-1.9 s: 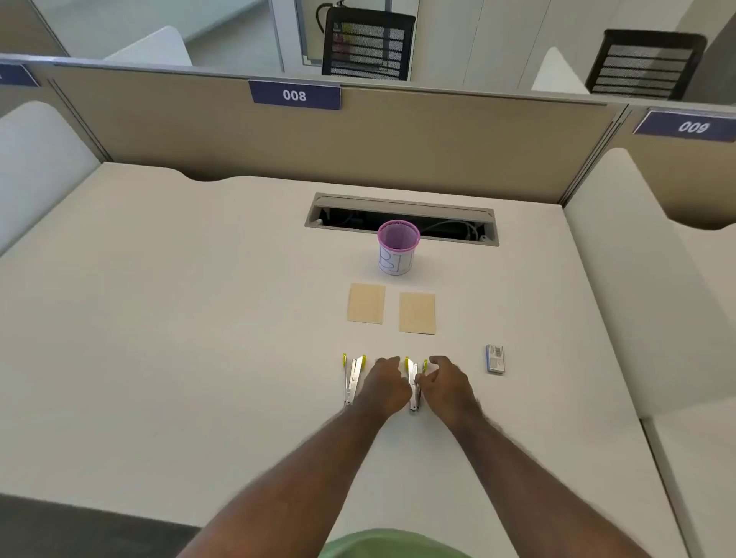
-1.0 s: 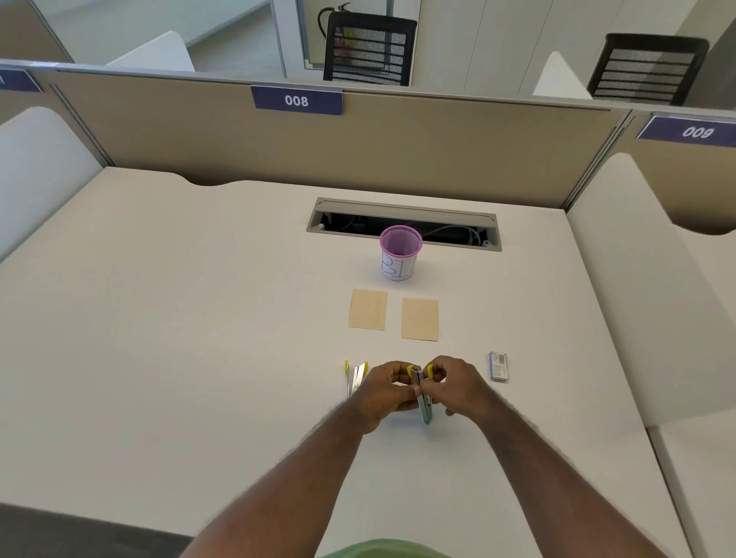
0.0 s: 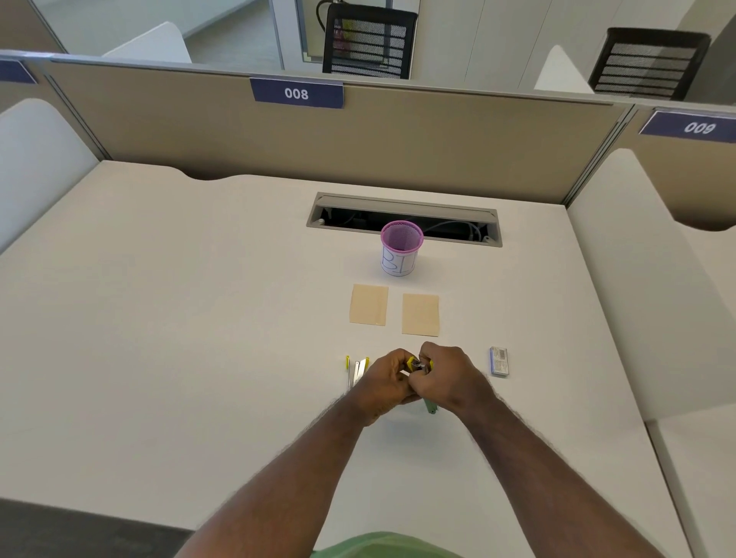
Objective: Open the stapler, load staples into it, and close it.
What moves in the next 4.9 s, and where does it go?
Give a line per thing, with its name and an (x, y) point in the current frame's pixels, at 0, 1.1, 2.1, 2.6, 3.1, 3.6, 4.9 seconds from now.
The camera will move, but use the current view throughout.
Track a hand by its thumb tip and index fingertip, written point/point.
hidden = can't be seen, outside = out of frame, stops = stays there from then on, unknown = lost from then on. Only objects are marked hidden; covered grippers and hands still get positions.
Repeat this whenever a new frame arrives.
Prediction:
metal stapler with yellow tips: (422, 382) (417, 390) (407, 392) (409, 383) (413, 383) (413, 387) (415, 402)
left hand: (422, 386)/(421, 372) (416, 365)/(431, 362) (405, 359)/(419, 361) (407, 351)/(422, 350) (413, 351)/(429, 353) (411, 357)/(425, 356) (425, 377)/(432, 378)
right hand: (421, 375)/(430, 374) (419, 355)/(414, 335) (414, 367)/(415, 364) (423, 347)/(416, 353) (422, 337)/(413, 329) (418, 359)/(409, 356) (429, 382)/(432, 384)

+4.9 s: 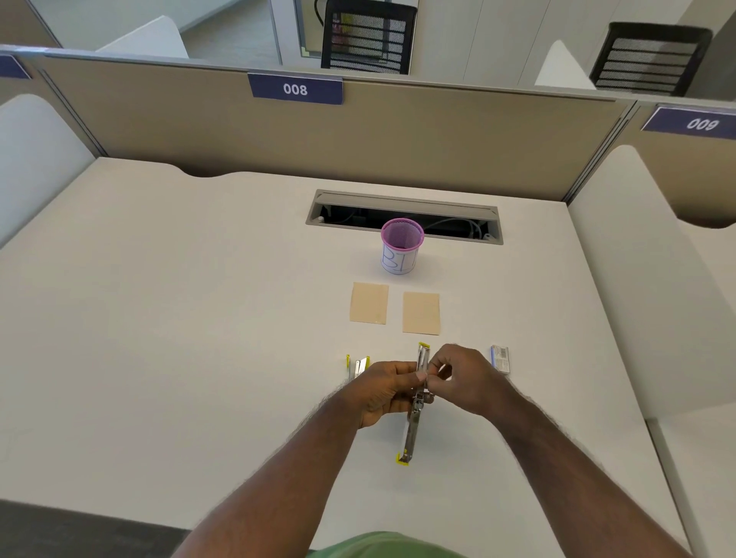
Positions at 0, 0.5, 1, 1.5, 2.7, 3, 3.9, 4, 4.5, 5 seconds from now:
small staple box: (500, 359) (500, 359) (500, 359) (500, 359) hidden hidden (501, 362) (501, 361) (488, 357) (483, 355)
left hand: (426, 376)/(433, 377) (419, 374)/(411, 374) (421, 381)/(412, 387) (417, 369)/(410, 377) (336, 331)/(324, 305) (334, 326)/(323, 301) (402, 343)/(402, 314) (419, 351)/(422, 321) (480, 364)/(480, 342) (486, 362)/(474, 343)
right hand: (431, 382)/(433, 383) (433, 376)/(428, 368) (442, 382)/(437, 375) (439, 368)/(440, 362) (404, 237)/(411, 233) (422, 238)/(424, 234) (504, 377)/(499, 350) (501, 375)/(500, 346) (488, 376)/(492, 320) (492, 374)/(488, 345)

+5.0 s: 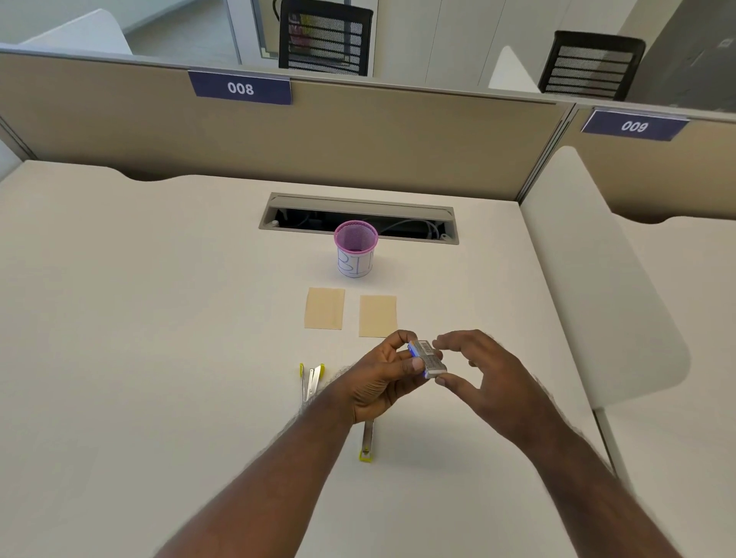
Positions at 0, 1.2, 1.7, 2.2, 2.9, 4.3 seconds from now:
small staple box: (427, 358) (423, 347) (423, 347) (422, 350) (421, 343) (433, 378)
left hand: (430, 365)/(421, 345) (426, 347)/(419, 337) (419, 348)/(417, 337) (427, 353)/(419, 341) (415, 338)/(416, 325) (434, 386)/(444, 369)
right hand: (438, 377)/(434, 347) (446, 372)/(435, 367) (448, 365)/(441, 364) (442, 374)/(445, 373) (458, 374)/(450, 360) (443, 394)/(440, 395)

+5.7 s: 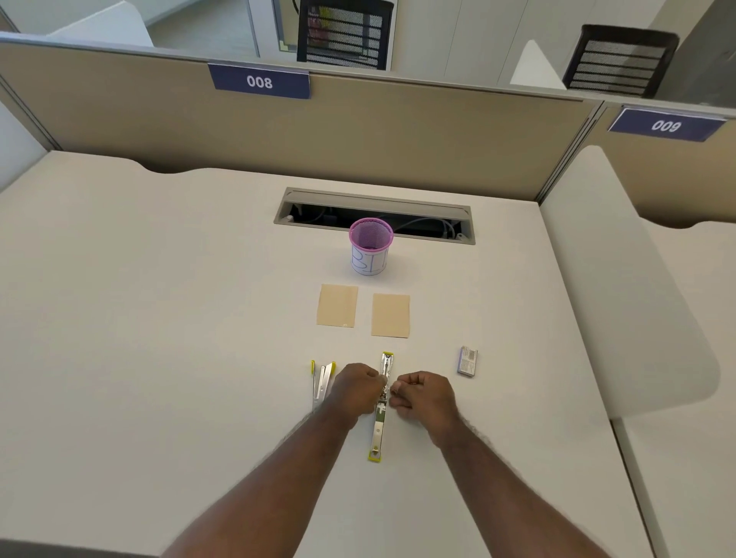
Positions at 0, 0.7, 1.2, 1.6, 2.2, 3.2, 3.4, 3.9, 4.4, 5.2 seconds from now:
metal stapler with yellow tips: (381, 406) (390, 406) (400, 410) (402, 411) (400, 407) (408, 414) (406, 411) (406, 416) (394, 413) (389, 400)
left hand: (383, 384)/(378, 385) (397, 383)/(402, 383) (402, 378)/(415, 376) (403, 378)/(418, 379) (403, 376)/(418, 374) (412, 383)/(428, 385) (410, 380)/(425, 381) (409, 384)/(426, 384) (398, 379)/(412, 371) (391, 366)/(402, 361)
right hand: (395, 388)/(397, 387) (402, 379)/(404, 379) (406, 378)/(407, 374) (408, 385)/(405, 385) (403, 389)/(403, 378) (414, 369)/(419, 364) (406, 379)/(414, 365) (415, 372)/(417, 359) (408, 388)/(413, 385) (400, 420)/(411, 403)

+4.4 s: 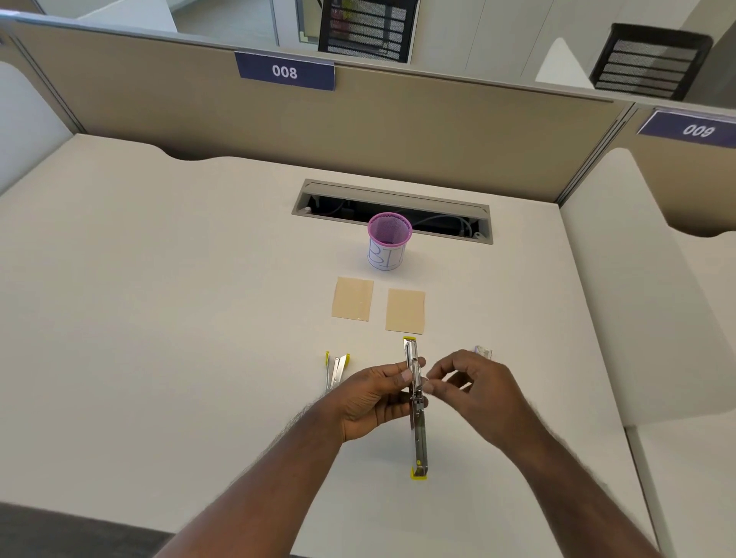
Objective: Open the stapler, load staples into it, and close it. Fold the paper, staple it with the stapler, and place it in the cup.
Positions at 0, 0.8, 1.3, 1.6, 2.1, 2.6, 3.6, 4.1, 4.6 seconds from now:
metal stapler with yellow tips: (416, 406) (414, 391) (418, 382) (435, 382) (436, 380) (428, 382) (409, 384) stops
left hand: (414, 374)/(429, 367) (409, 361)/(419, 356) (413, 366)/(420, 357) (426, 385)/(434, 366) (427, 388)/(424, 373) (429, 383)/(428, 376) (407, 380)/(410, 379) (407, 380)/(408, 381) (383, 360)/(386, 350)
right hand: (426, 383)/(431, 381) (417, 414)/(427, 398) (443, 398)/(451, 380) (444, 388)/(443, 370) (436, 391)/(432, 373) (427, 384)/(428, 374) (406, 384)/(407, 380) stops

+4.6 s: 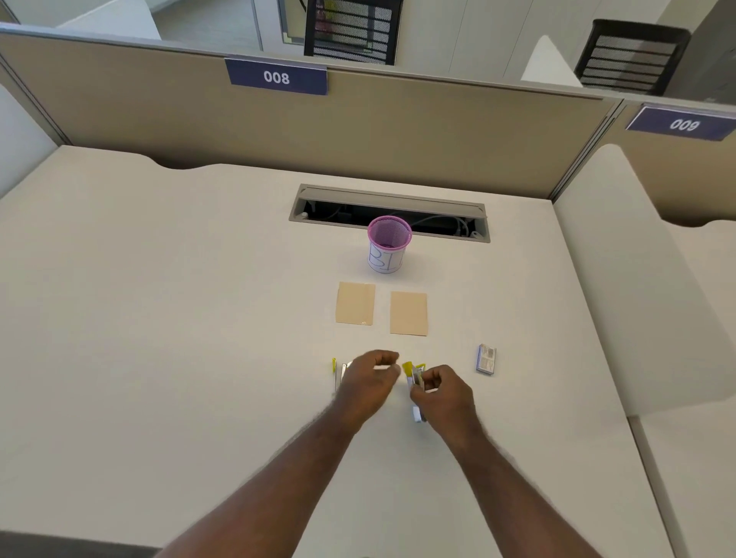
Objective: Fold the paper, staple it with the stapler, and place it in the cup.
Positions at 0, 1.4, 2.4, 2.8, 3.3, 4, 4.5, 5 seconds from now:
metal stapler with yellow tips: (416, 390) (402, 398) stops
tan square of paper: (409, 313) (409, 313) (409, 313) (409, 313) (407, 317) (381, 339) (379, 336) (383, 346)
left hand: (391, 365)/(393, 354) (305, 375)/(294, 344) (303, 374)/(294, 344) (303, 374)/(294, 343) (304, 372)/(295, 342) (360, 337)/(365, 323) (360, 341)/(361, 314) (365, 339)/(373, 321)
right hand: (413, 389)/(420, 386) (444, 394)/(440, 399) (396, 225)/(399, 233) (413, 298)/(414, 284) (410, 324)/(415, 293) (393, 329)/(402, 315) (392, 348)/(403, 321) (399, 351)/(399, 330)

